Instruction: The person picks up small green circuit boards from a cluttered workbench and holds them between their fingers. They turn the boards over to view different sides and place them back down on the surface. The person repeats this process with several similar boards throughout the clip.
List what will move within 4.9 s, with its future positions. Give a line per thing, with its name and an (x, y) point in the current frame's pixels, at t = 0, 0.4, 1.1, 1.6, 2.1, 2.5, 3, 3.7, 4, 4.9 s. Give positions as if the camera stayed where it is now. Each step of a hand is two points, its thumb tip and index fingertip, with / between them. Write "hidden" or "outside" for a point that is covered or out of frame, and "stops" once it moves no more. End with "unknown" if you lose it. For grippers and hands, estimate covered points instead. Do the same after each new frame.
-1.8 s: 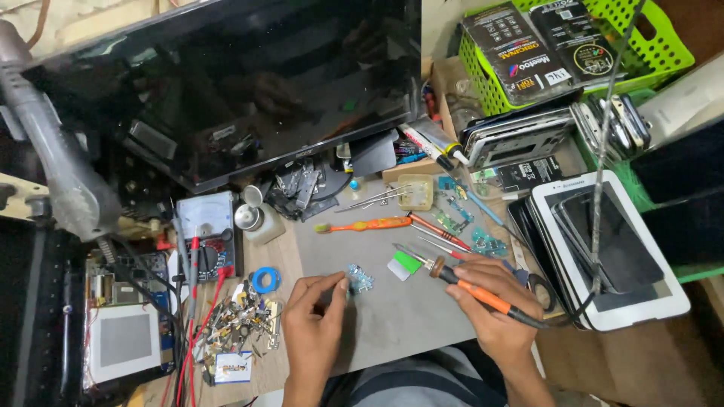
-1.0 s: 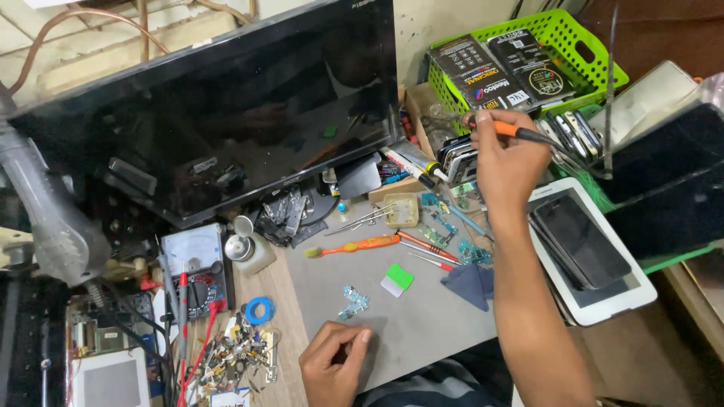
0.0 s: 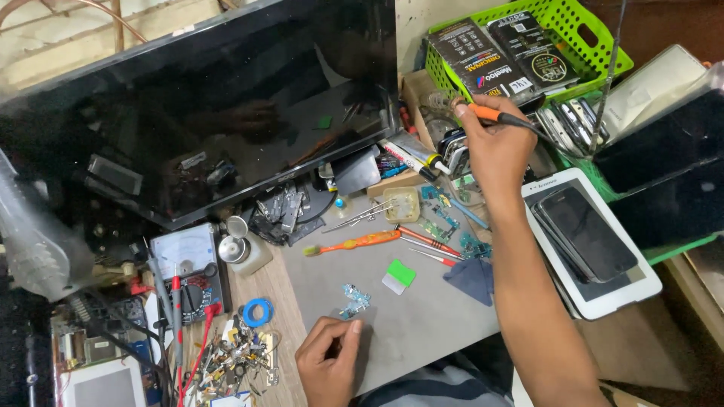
left hand: (357, 323)/(359, 334) (355, 322)/(358, 333) (360, 322)/(362, 334) (358, 322)/(360, 336) (356, 322)/(359, 333) (356, 321)/(358, 333) (357, 322)/(361, 333) (355, 321)/(357, 334) (353, 322)/(355, 337) (387, 327)/(387, 302)
right hand: (460, 109)/(473, 98) (471, 227)/(465, 219) (447, 226)/(454, 225) (464, 244)/(469, 229) (478, 210)/(464, 204) (469, 245)/(470, 242) (460, 217)/(449, 210) (448, 212)/(435, 185) (437, 202)/(440, 197) (413, 317)/(402, 289)

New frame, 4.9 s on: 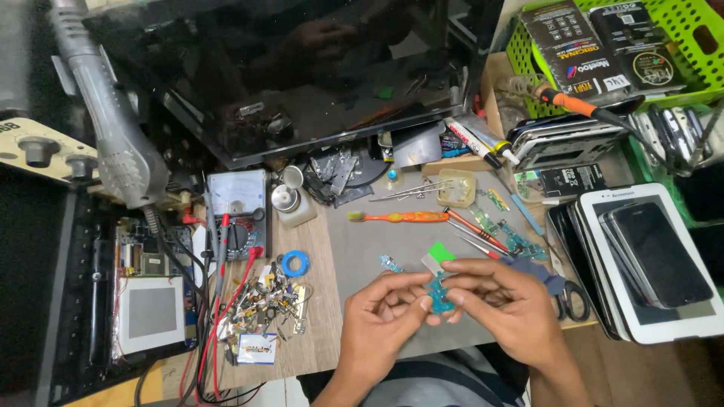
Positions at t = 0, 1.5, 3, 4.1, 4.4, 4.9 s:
small teal circuit board: (439, 294) (435, 303) (433, 281) (429, 281) (422, 281) (377, 265)
left hand: (429, 300)/(432, 276) (425, 309)/(425, 289) (419, 282)/(427, 262) (416, 282)/(424, 263) (413, 277)/(417, 261) (377, 272)/(372, 261)
right hand: (454, 297)/(447, 267) (451, 302)/(437, 282) (436, 315)/(448, 252) (430, 313)/(445, 255) (422, 312)/(435, 256) (489, 231)/(488, 228)

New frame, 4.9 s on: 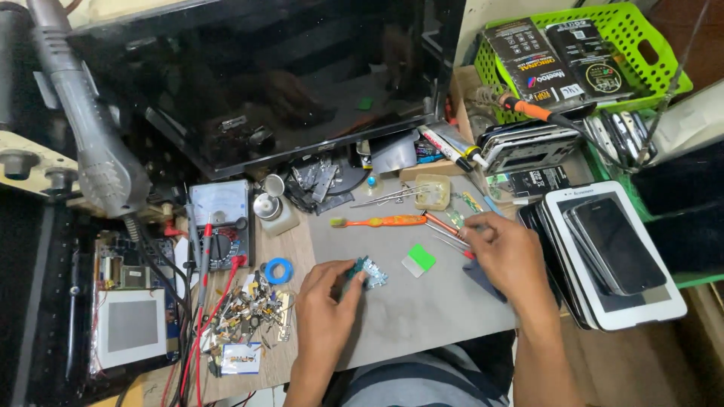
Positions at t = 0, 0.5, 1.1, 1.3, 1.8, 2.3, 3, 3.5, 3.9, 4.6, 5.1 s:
narrow blue-green circuit board: hidden hidden (457, 237) (423, 255) (404, 272) (402, 277) (375, 228) (361, 237) (366, 242) (388, 262) (382, 260)
left hand: (359, 275)/(355, 265) (360, 272)/(352, 258) (369, 271)/(366, 260) (401, 273)/(403, 253) (390, 275)/(387, 276) (388, 282)/(386, 281) (360, 250)/(355, 231) (343, 252)/(343, 234) (348, 254)/(348, 236) (367, 283)/(367, 271) (368, 275)/(366, 241)
right hand: (465, 232)/(464, 229) (461, 201)/(456, 189) (460, 248)/(461, 247) (428, 269)/(432, 265) (422, 272)/(410, 264) (424, 275)/(412, 268) (403, 218)/(390, 203) (386, 223)/(372, 211) (396, 229)/(381, 219) (415, 262)/(407, 236) (415, 261)/(402, 241)

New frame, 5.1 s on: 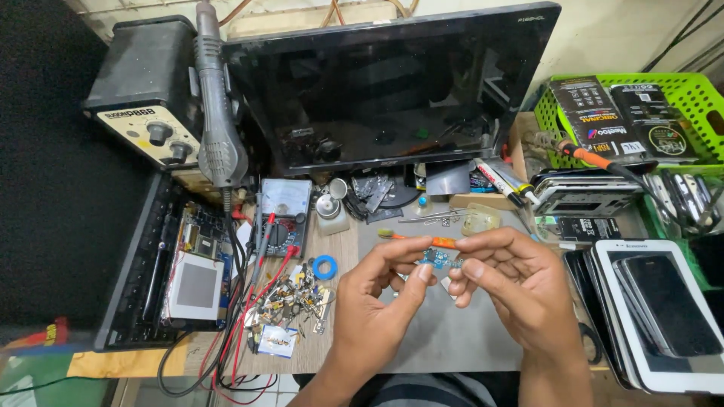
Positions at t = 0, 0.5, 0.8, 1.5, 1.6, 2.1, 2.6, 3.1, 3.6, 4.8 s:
narrow blue-green circuit board: (440, 260) (437, 259) (437, 259) (435, 273) (424, 286) (411, 315) stops
small yellowish plastic container: (482, 219) (482, 219) (482, 219) (482, 219) (482, 219) (482, 219) (484, 219) (526, 229) (499, 218) (496, 219)
left hand: (426, 269)/(429, 241) (426, 270)/(428, 244) (426, 270)/(427, 245) (427, 290)/(424, 266) (415, 299)/(414, 283) (402, 327)/(402, 310) (403, 323)/(403, 307) (403, 321)/(404, 305) (403, 319)/(404, 303) (395, 283)/(391, 264)
right hand: (469, 267)/(459, 248) (467, 265)/(457, 249) (467, 265)/(454, 254) (458, 279)/(449, 274) (445, 308)/(433, 279) (513, 253)/(512, 245) (479, 238)/(497, 214) (524, 249)/(550, 237) (496, 236)/(517, 225) (482, 244)/(482, 241)

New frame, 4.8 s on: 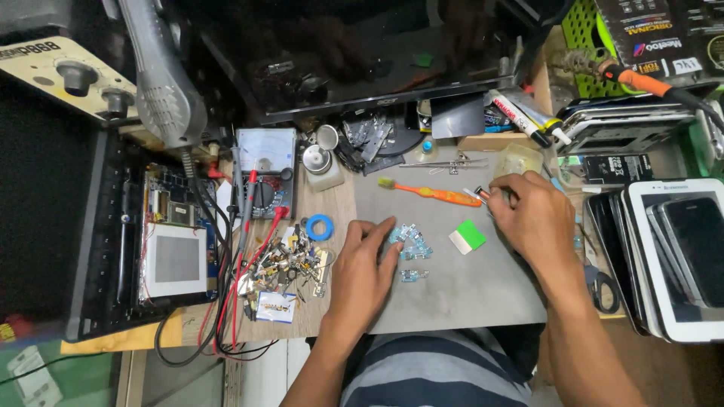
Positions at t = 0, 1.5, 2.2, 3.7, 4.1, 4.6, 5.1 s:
small teal circuit board: (407, 236) (423, 247) (418, 241) (418, 241) (423, 246) (420, 241) (408, 251)
left hand: (398, 245)/(392, 222) (422, 259)/(417, 247) (396, 245)/(394, 234) (403, 250)/(416, 226) (407, 248)/(421, 236) (408, 250)/(414, 245) (403, 265)/(398, 266)
right hand: (495, 193)/(494, 190) (466, 259)/(469, 245) (490, 254)/(489, 244) (467, 257)/(466, 245) (467, 258)/(466, 244) (465, 257)/(464, 246) (437, 265)/(435, 252)

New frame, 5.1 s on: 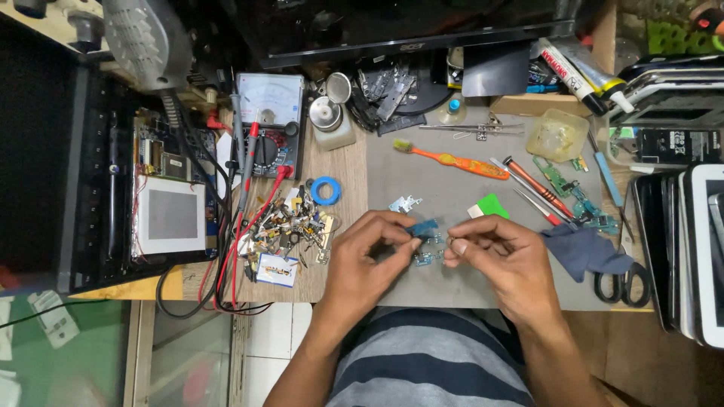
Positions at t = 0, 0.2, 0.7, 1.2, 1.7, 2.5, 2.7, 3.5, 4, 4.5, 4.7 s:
small teal circuit board: (423, 228) (435, 231) (449, 233) (451, 236) (454, 238) (458, 242) (458, 242) (460, 247) (462, 252) stops
left hand: (415, 242)/(410, 243) (430, 246)/(423, 246) (437, 256)/(440, 246) (436, 255)/(436, 247) (436, 256)/(442, 249) (441, 262)/(446, 256) (441, 263)/(446, 258) (446, 269)/(446, 263) (450, 275)/(447, 267) stops
right hand: (453, 243)/(452, 228) (461, 246)/(456, 231) (469, 241)/(465, 231) (470, 247)/(468, 236) (467, 247)/(473, 238) (467, 246)/(475, 235) (467, 246)/(472, 230) (467, 245)/(475, 235) (469, 250)/(475, 238) stops

